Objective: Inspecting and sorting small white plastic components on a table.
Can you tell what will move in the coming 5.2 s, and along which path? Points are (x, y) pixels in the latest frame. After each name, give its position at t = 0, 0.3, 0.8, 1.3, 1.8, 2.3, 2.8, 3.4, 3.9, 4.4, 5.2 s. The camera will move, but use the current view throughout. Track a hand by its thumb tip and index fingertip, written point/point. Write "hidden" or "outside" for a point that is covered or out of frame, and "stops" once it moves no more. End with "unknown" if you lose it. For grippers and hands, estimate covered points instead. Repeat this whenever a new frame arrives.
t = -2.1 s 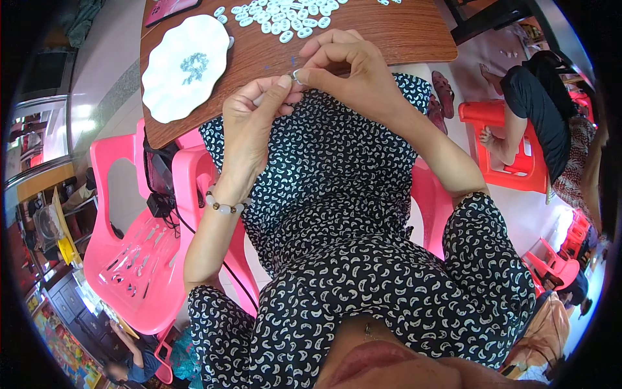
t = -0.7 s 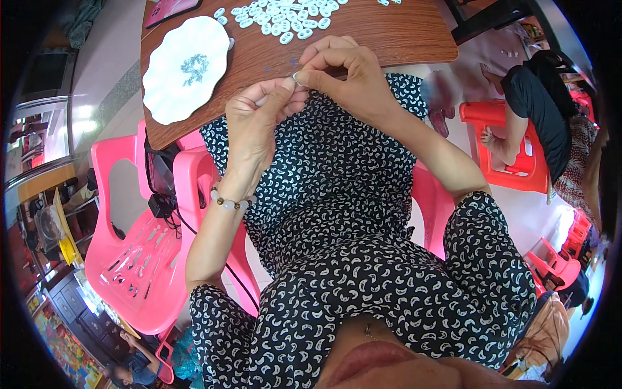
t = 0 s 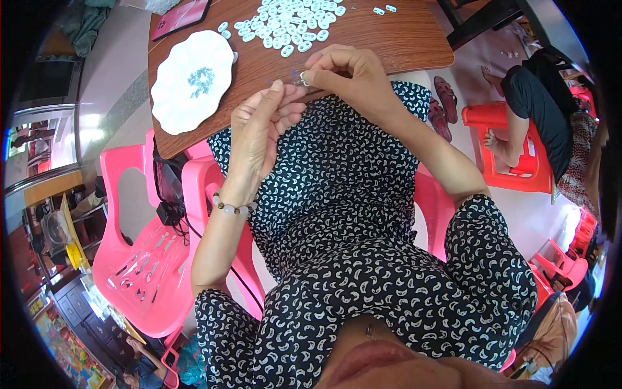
white plastic cord-lock insert: (304, 78) (317, 64) (332, 47) (328, 51) (315, 65) (307, 78) (308, 75) (310, 75) (309, 78) (307, 78) (303, 86)
white plastic two-hole cord-lock shell: hidden hidden hidden (281, 49) (311, 76) hidden hidden (288, 79) (291, 81) (291, 81) (296, 88)
small metal spring: (296, 83) (309, 68) (323, 49) (320, 53) (314, 59) (307, 67) (300, 76) (302, 79) (302, 80) (301, 81) hidden
left hand: (276, 84)/(294, 89) (277, 85)/(285, 80) (290, 58)/(279, 50) (283, 50)/(282, 52) (300, 72)/(311, 73) (293, 77)/(306, 71) (293, 80)/(303, 70) (273, 81)/(287, 77) (276, 82)/(287, 77) (280, 83)/(286, 77) (280, 86)/(294, 85)
right hand: (310, 77)/(307, 78) (323, 64)/(320, 67) (339, 47)/(334, 51) (336, 50)/(330, 53) (326, 62)/(318, 69) (315, 77)/(307, 80) (321, 67)/(307, 75) (317, 74)/(317, 80) (316, 77)/(315, 81) (313, 77)/(312, 79) (307, 92)/(306, 90)

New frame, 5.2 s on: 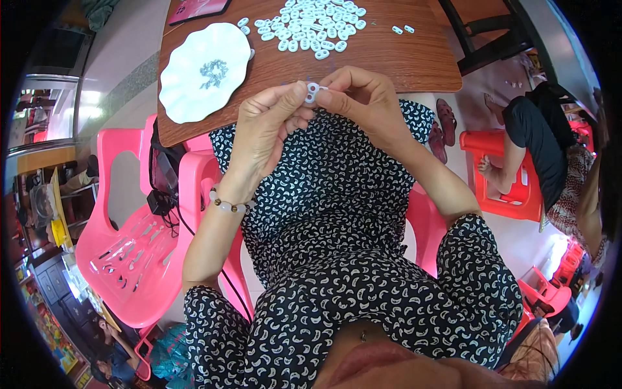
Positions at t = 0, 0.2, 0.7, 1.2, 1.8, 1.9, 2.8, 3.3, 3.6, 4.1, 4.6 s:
white plastic cord-lock insert: (320, 92) (320, 94) (326, 104) (325, 106) (327, 109) (328, 109) (325, 105) (328, 111) (329, 111) (323, 96) (311, 95)
white plastic two-hole cord-lock shell: (311, 92) (312, 93) (318, 102) (318, 105) (323, 108) (323, 108) (321, 103) (324, 109) (325, 109) (320, 95) (308, 94)
left hand: (297, 89)/(309, 89) (298, 89)/(311, 91) (300, 94)/(317, 100) (300, 102)/(316, 108) (307, 107)/(318, 111) (307, 109)/(319, 112) (305, 106)/(319, 107) (306, 112)/(319, 113) (310, 114)/(322, 114) (304, 100)/(318, 104) (296, 98)/(309, 98)
right hand: (323, 98)/(322, 96) (323, 101)/(322, 96) (323, 114)/(304, 84) (324, 119)/(307, 93) (319, 125)/(300, 99) (318, 125)/(301, 102) (319, 118)/(297, 98) (326, 121)/(292, 102) (329, 123)/(297, 112) (324, 99)/(295, 96) (332, 87)/(289, 87)

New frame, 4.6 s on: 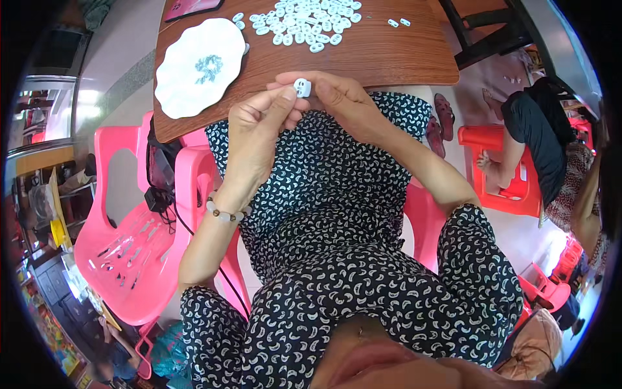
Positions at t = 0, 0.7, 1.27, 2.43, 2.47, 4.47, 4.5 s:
white plastic cord-lock insert: (304, 88) (305, 87) (310, 76) hidden hidden hidden hidden
white plastic two-hole cord-lock shell: (301, 88) (301, 86) (307, 75) hidden hidden hidden hidden
left hand: (290, 92)/(303, 91) (292, 91)/(303, 91) (298, 77)/(306, 80) (304, 69)/(306, 76) (303, 69)/(305, 77) (260, 76)/(265, 73) (238, 70)/(242, 67)
right hand: (325, 80)/(283, 81) (309, 90)/(284, 79) (316, 71)/(306, 66) outside outside (299, 25)/(299, 22) (304, 28)/(304, 26)

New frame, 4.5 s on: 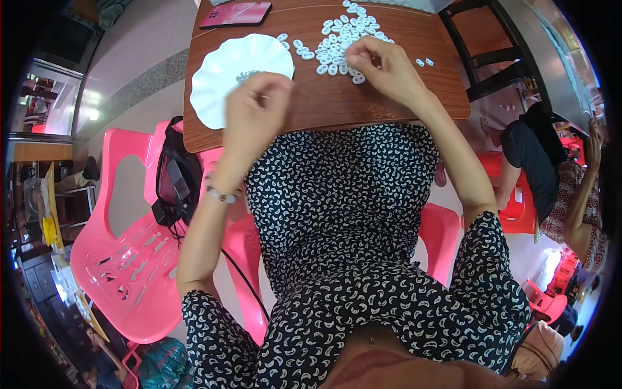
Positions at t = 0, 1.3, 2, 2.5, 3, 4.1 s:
white plastic cord-lock insert: hidden (266, 76) (270, 77) (310, 95) (341, 101) (348, 107)
small metal spring: hidden hidden (262, 77) (297, 89) (332, 104) (338, 111)
left hand: (290, 90)/(293, 88) (241, 80)/(239, 78) (260, 84)/(260, 82) (300, 99)/(300, 98) (325, 102)/(327, 104) (333, 111)/(334, 114)
right hand: (351, 60)/(349, 57) (269, 78)/(269, 79) (273, 78)/(275, 82) (315, 99)/(312, 101) (351, 106)/(342, 106) (357, 111)/(352, 112)

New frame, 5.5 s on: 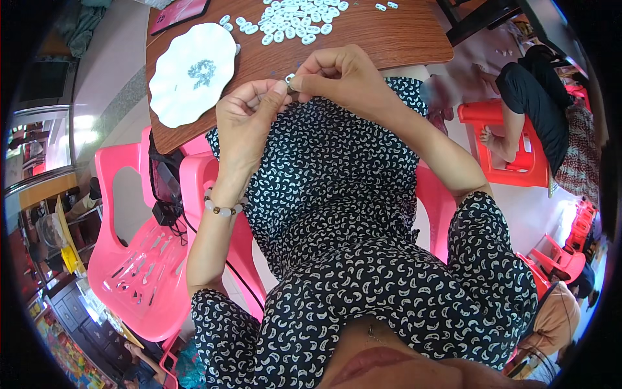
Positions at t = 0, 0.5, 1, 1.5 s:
white plastic cord-lock insert: (291, 82) (293, 70) (354, 8) (351, 12)
left hand: (282, 86)/(286, 87) (265, 80)/(282, 84) (301, 60)/(295, 51) (308, 43)/(301, 39)
right hand: (299, 82)/(298, 87) (302, 73)/(299, 75) (362, 12)/(353, 17) (360, 14)/(350, 20)

